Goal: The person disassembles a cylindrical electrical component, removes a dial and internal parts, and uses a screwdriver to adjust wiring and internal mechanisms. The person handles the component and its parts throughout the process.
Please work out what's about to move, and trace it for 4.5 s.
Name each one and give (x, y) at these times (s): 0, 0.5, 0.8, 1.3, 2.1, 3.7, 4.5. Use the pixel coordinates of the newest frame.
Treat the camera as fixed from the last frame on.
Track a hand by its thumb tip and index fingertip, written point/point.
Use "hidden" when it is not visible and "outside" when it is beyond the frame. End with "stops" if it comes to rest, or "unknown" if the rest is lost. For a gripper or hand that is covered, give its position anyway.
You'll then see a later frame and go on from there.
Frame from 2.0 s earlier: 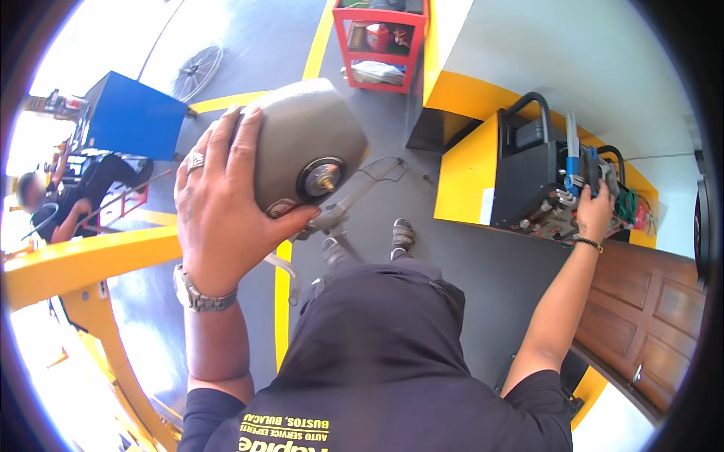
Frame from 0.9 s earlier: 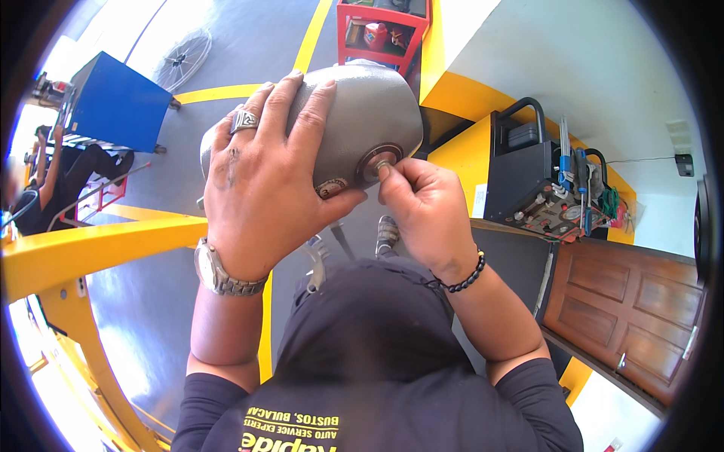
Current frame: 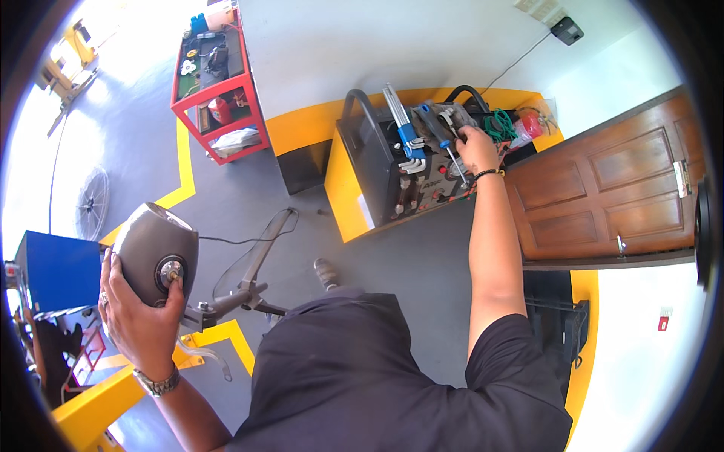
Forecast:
grey fan motor body: (122, 299) (120, 314) (117, 317) (126, 318) (126, 314) (133, 313) (132, 310)
ratchet wrench with socket: (455, 130) (478, 143) (535, 155) (319, 254) (200, 323) (186, 335) (178, 338)
left hand: (161, 283)/(112, 253) (175, 283)/(116, 252) (178, 280)/(120, 253) (186, 275)/(126, 247) (196, 288)/(131, 249) (196, 302)/(138, 252) (193, 297)/(139, 247)
right hand: (458, 140)/(462, 132) (480, 138)/(484, 138) (546, 142)/(544, 133) (358, 217)/(338, 200) (239, 284)/(231, 280) (214, 262)/(234, 293) (208, 256)/(222, 297)

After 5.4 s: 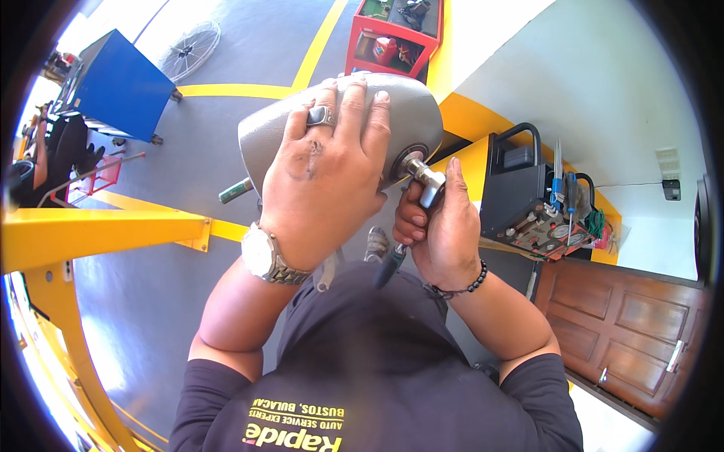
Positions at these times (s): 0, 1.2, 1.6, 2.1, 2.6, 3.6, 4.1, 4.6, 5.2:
grey vented rear motor cover: (396, 124) (395, 131) (388, 130) (389, 130) (379, 134) (381, 133) (384, 141) (407, 201) (399, 202)
grey fan motor body: (274, 145) (282, 155) (279, 155) (295, 154) (302, 160) (305, 159) (290, 158) (356, 138) (349, 141)
ratchet wrench with socket: (414, 220) (524, 236) (511, 227) (519, 228) (571, 222) (572, 204) (577, 210) (584, 218) (584, 218)
black and blue screwdriver: (571, 208) (571, 208) (571, 208) (571, 208) (571, 208) (571, 208) (588, 199) (564, 236) (499, 251)
left hand: (366, 185)/(377, 99) (380, 189)/(402, 173) (378, 188)/(389, 170) (382, 193)/(399, 185) (358, 183)/(375, 172) (367, 190)/(376, 167) (408, 113)/(377, 78) (386, 246)/(430, 168) (379, 254)/(423, 194)
right hand: (462, 159)/(412, 193) (515, 224)/(520, 228) (505, 216)/(512, 220) (514, 215)/(520, 220) (571, 217)/(577, 216) (574, 199)/(579, 196) (581, 204)/(589, 199) (556, 254)/(585, 232) (497, 269)/(523, 254)

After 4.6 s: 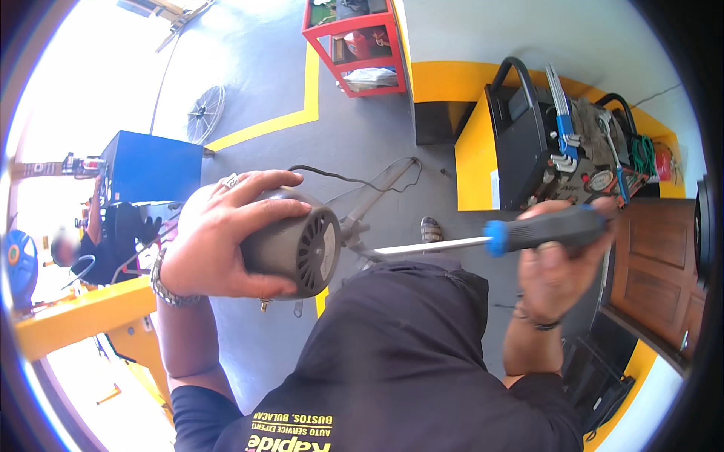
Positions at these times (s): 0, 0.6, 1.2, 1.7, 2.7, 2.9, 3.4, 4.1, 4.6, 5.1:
grey vented rear motor cover: (288, 243) (292, 242) (291, 250) (290, 255) (291, 256) (291, 256) (291, 255) (298, 258) (279, 244) (277, 241)
black and blue screwdriver: (503, 236) (425, 266) (418, 279) (412, 298) (414, 298) (415, 295) (410, 301) (414, 302) (414, 293) (413, 309)
left hand: (284, 286)/(305, 201) (291, 290)/(315, 225) (295, 296)/(316, 244) (300, 299)/(319, 249) (301, 301)/(319, 249) (301, 302)/(319, 249) (299, 302)/(317, 250) (299, 294)/(312, 260) (316, 272)/(321, 258) (320, 270)/(326, 257)
right hand: (544, 244)/(601, 193) (454, 279)/(505, 248) (460, 299)/(471, 264) (456, 315)/(442, 287) (465, 315)/(443, 293) (448, 329)/(433, 296) (451, 330)/(437, 292) (458, 323)/(451, 275) (469, 310)/(468, 267) (474, 315)/(468, 275)

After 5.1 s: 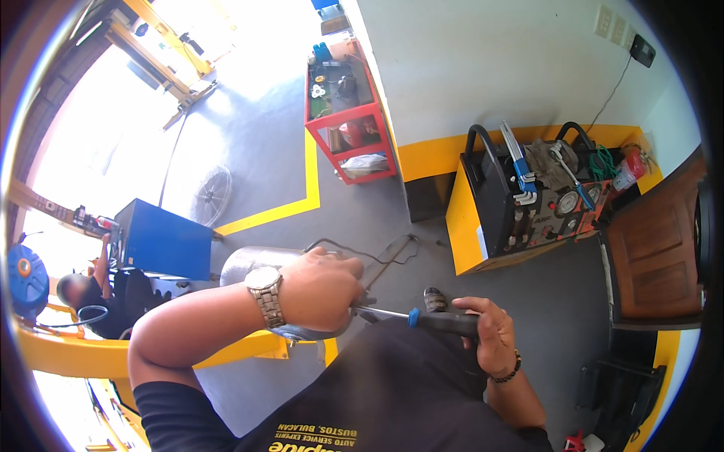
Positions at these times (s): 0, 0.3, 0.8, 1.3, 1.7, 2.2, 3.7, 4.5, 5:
grey vented rear motor cover: (305, 290) (307, 293) (301, 293) (300, 288) (304, 280) (302, 282) (307, 293) (307, 277) (308, 261)
black and blue screwdriver: (419, 319) (422, 321) (423, 324) (424, 312) (491, 307) (439, 298) (567, 166) (546, 168) (546, 168)
left hand: (342, 311)/(345, 303) (343, 311)/(347, 308) (342, 311)/(348, 305) (338, 308)/(341, 299) (336, 306)/(346, 284) (342, 296)/(345, 281) (274, 344)/(271, 257) (282, 342)/(254, 247) (280, 322)/(259, 243)
right hand: (471, 326)/(459, 297) (469, 338)/(464, 300) (471, 331)/(463, 301) (471, 312)/(463, 283) (530, 288)/(535, 272) (436, 305)/(433, 287) (544, 124)/(546, 123) (419, 301)/(402, 216) (339, 303)/(332, 208)

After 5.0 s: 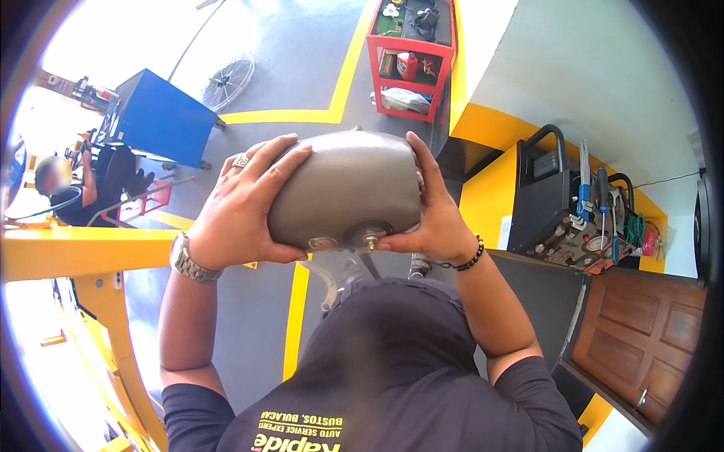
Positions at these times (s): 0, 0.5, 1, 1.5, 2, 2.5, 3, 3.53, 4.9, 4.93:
grey vented rear motor cover: (360, 190) (356, 188) (369, 193) (387, 192) (392, 189) (374, 203) (396, 197) (416, 189) (466, 203) (470, 207)
grey fan motor body: (266, 194) (261, 200) (275, 205) (284, 207) (288, 213) stops
black power cord: hidden hidden hidden hidden hidden (412, 132) (401, 122) (419, 110) (445, 134) (449, 135)
left hand: (295, 254)/(304, 148) (303, 253)/(299, 141) (293, 250)/(311, 153) (297, 256)/(304, 151) (338, 111)/(326, 110) (402, 134)/(404, 134) (409, 120)/(415, 114) (403, 130)/(418, 128) (452, 138)/(455, 139) (454, 139)/(457, 139)
right hand: (380, 253)/(408, 138) (396, 235)/(404, 130) (410, 238)/(415, 136) (433, 220)/(425, 136) (440, 215)/(427, 130) (405, 247)/(419, 157) (430, 249)/(439, 145) (447, 226)/(452, 136) (514, 238)/(502, 159) (516, 238)/(505, 159)

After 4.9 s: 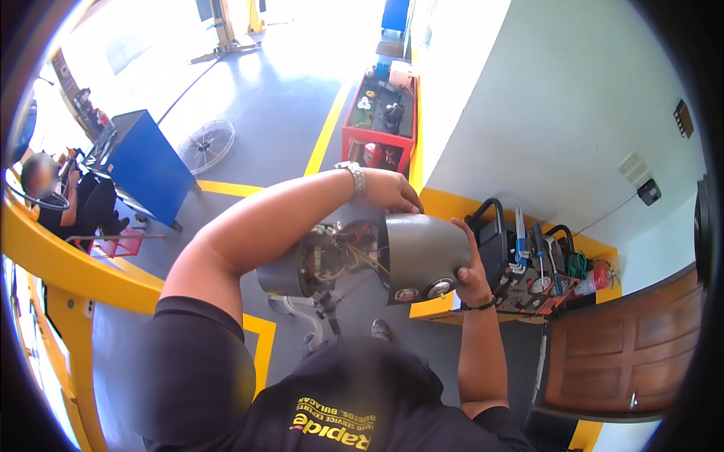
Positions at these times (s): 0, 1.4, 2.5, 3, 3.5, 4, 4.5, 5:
grey vented rear motor cover: (427, 258) (409, 261) (433, 265) (438, 267) (443, 267) (436, 261) (418, 250) (412, 241)
grey fan motor body: (300, 264) (300, 264) (300, 240) (299, 242) (300, 244) (298, 237) stops
black power cord: (409, 208) (360, 205) stops
left hand: (413, 210)/(415, 211) (420, 178)/(414, 158) (293, 251)/(275, 222) (297, 281)/(275, 232) (293, 291)/(272, 240) (298, 274)/(279, 237) (392, 303)/(381, 252) (396, 264)/(394, 246)
right hand: (463, 272)/(451, 222) (459, 267)/(432, 253) (470, 252)/(439, 240) (450, 255)/(421, 248) (451, 256)/(422, 251) (481, 261)/(453, 251) (457, 237)/(436, 229) (436, 265)/(454, 238)

